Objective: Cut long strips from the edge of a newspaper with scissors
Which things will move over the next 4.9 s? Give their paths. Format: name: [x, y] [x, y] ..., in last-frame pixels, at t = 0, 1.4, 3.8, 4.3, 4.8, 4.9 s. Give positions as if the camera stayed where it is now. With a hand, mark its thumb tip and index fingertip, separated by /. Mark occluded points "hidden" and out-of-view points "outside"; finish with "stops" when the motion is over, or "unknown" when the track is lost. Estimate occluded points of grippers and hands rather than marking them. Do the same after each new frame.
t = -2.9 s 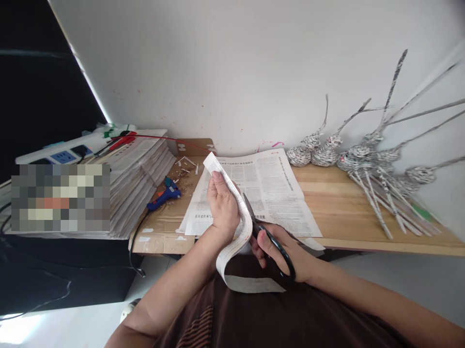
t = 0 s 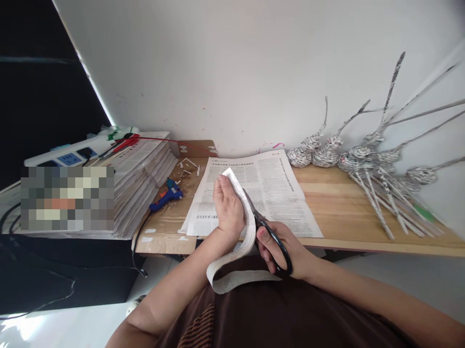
black scissors: [264, 228] [269, 228] [328, 202] [333, 200] stops
long newspaper strip: [241, 249] [241, 262] [204, 206] [215, 205] [140, 204] [122, 212]
left hand: [223, 175]/[238, 180] [242, 189]/[249, 198] [162, 171]/[163, 173] [190, 177]/[190, 176] [51, 156]/[65, 160] [28, 172]/[45, 178]
right hand: [257, 229]/[263, 247] [262, 223]/[264, 247] [325, 201]/[336, 210] [269, 208]/[266, 195] [217, 251]/[217, 266] [220, 237]/[224, 244]

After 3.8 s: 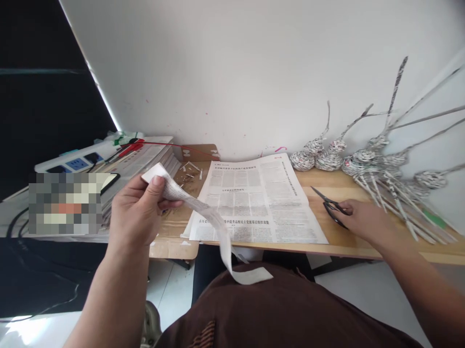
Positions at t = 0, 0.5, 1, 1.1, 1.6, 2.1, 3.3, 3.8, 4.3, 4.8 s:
long newspaper strip: [207, 212] [218, 211] [147, 210] [130, 218] [169, 206] [185, 194] [191, 202] stops
left hand: [165, 177]/[166, 179] [193, 183]/[193, 182] [61, 164]/[74, 168] [40, 179]/[54, 185] [127, 223]/[130, 224] [171, 224]/[176, 223] [209, 246]/[205, 220] [211, 243]/[211, 223] stops
right hand: [330, 205]/[341, 215] [272, 213]/[269, 200] [220, 257]/[219, 273] [223, 243]/[227, 250] [195, 176]/[194, 169] [216, 190]/[210, 180] [323, 228]/[324, 213] [319, 223]/[321, 214] [317, 221]/[311, 223] [317, 214]/[312, 204]

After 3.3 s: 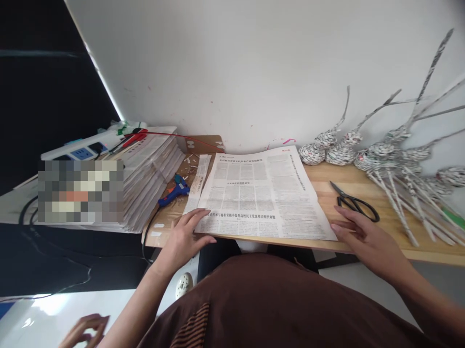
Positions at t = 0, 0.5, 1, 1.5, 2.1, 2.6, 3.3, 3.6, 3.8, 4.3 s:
large newspaper sheet: [262, 194] [260, 195] [260, 195] [258, 194] [260, 181] [260, 197] [258, 196] stops
left hand: [214, 238]/[209, 212] [215, 236]/[216, 216] [218, 235]/[215, 215] [217, 233]/[214, 214] [214, 210]/[214, 190] [225, 227]/[242, 219] [234, 236]/[244, 225] [227, 241]/[237, 227] [231, 240]/[236, 223] [245, 262]/[253, 244]
right hand: [332, 224]/[333, 210] [328, 219]/[330, 211] [326, 217]/[319, 219] [327, 210]/[321, 200] [327, 197]/[317, 198] [332, 224]/[334, 230] [277, 247]/[270, 230] [284, 245]/[276, 230] [280, 244]/[272, 228] [279, 243]/[273, 230]

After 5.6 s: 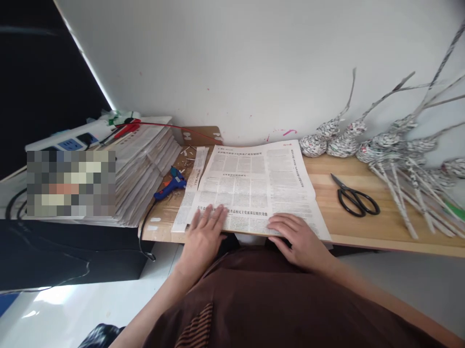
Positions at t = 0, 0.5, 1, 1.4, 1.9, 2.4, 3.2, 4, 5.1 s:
right hand: [273, 236]/[267, 229] [284, 236]/[277, 228] [283, 237]/[277, 227] [282, 238]/[277, 225] [326, 217]/[328, 201] [322, 221]/[315, 218] [286, 239]/[283, 221] [281, 227]/[272, 222] [298, 231]/[287, 225]

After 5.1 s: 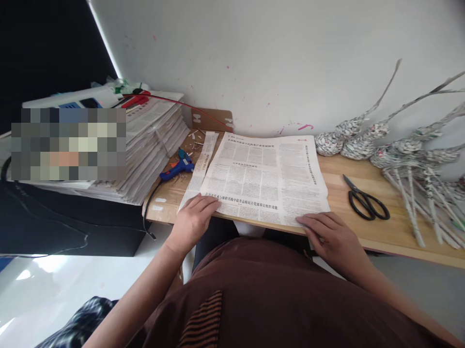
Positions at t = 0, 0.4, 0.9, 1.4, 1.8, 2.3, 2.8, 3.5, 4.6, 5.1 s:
left hand: [210, 209]/[221, 204] [218, 209]/[224, 205] [236, 208]/[241, 207] [221, 197]/[222, 198] [218, 198]/[217, 195] [219, 195]/[214, 191] [218, 194]/[209, 188] [216, 192]/[206, 184] [213, 192]/[205, 191] [206, 198]/[204, 199]
right hand: [307, 227]/[295, 220] [300, 225]/[291, 218] [278, 217]/[275, 219] [286, 210]/[293, 218] [290, 211]/[297, 219] [289, 210]/[301, 218] [288, 209]/[302, 217] [290, 206]/[298, 214] [289, 208]/[301, 215] [291, 211]/[304, 218]

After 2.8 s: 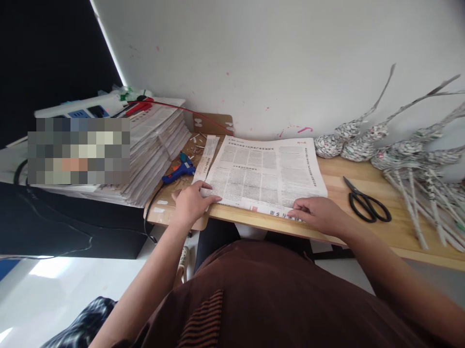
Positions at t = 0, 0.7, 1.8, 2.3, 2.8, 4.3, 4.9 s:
left hand: [219, 196]/[210, 190] [217, 194]/[207, 187] [215, 195]/[207, 193] [207, 201]/[205, 201] [210, 195]/[203, 192] stops

